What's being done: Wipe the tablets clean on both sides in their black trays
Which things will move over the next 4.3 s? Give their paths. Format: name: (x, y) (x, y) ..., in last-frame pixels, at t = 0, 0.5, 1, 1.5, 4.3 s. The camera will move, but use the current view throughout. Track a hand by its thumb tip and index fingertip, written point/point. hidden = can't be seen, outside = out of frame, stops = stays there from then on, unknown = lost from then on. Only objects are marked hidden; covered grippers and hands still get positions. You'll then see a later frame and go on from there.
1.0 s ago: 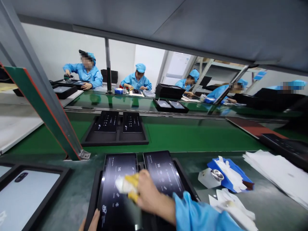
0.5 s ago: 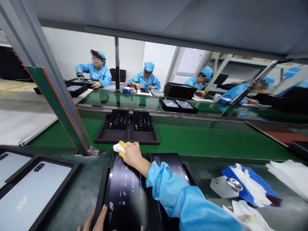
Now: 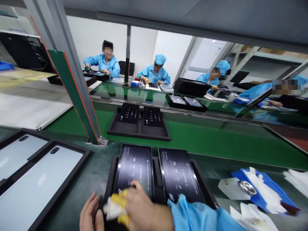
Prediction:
white wiping cloth: (113, 209) (110, 223) (124, 204) (136, 187) (125, 139)
right hand: (119, 206)/(117, 198) outside/(109, 221) (133, 216)/(126, 199) (143, 195)/(139, 179) (126, 144)/(128, 141)

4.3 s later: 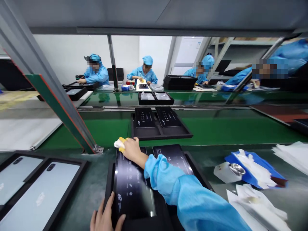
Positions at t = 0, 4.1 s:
black tray with two dark-screened tablets: (154, 192) (122, 125)
right hand: (120, 149)/(122, 146) (145, 121)/(147, 119)

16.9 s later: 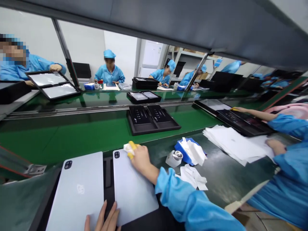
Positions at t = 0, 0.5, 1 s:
white wiping cloth: (128, 149) (134, 161) (128, 161)
right hand: (130, 154)/(131, 150) (138, 168)/(135, 157) (131, 171)/(129, 162)

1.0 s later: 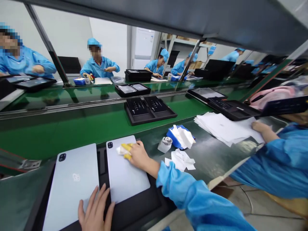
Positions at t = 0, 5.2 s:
white wiping cloth: (121, 150) (78, 184)
left hand: (107, 201)/(109, 190) outside/(45, 227)
right hand: (125, 158)/(122, 151) (81, 191)/(76, 179)

